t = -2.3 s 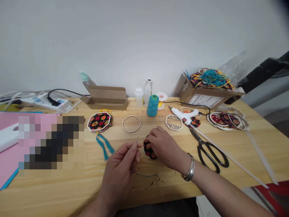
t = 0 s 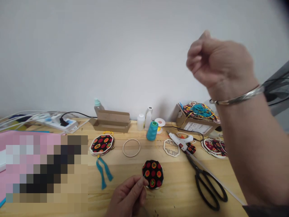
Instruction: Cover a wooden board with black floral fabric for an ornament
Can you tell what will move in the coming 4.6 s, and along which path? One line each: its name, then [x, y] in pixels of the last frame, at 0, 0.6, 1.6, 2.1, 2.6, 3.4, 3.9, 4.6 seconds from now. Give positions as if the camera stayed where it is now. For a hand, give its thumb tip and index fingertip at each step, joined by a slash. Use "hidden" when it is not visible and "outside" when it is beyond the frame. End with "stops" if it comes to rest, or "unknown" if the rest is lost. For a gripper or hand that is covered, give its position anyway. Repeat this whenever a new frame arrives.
thin teal thread: [145, 173] [143, 168] [148, 157] [146, 162] [149, 158] [151, 159] stops
left hand: [146, 178]/[148, 185] [144, 170]/[146, 180] [149, 155]/[154, 159] [146, 155]/[147, 160] [149, 158]/[152, 166] [151, 160]/[152, 170] [153, 163]/[155, 173] [154, 164]/[154, 174]
right hand: [200, 41]/[204, 37] [183, 108]/[177, 114] [155, 152]/[156, 158] [151, 162]/[149, 169] [155, 153]/[152, 162] [158, 147]/[160, 156] [152, 154]/[155, 167] [156, 150]/[156, 152]

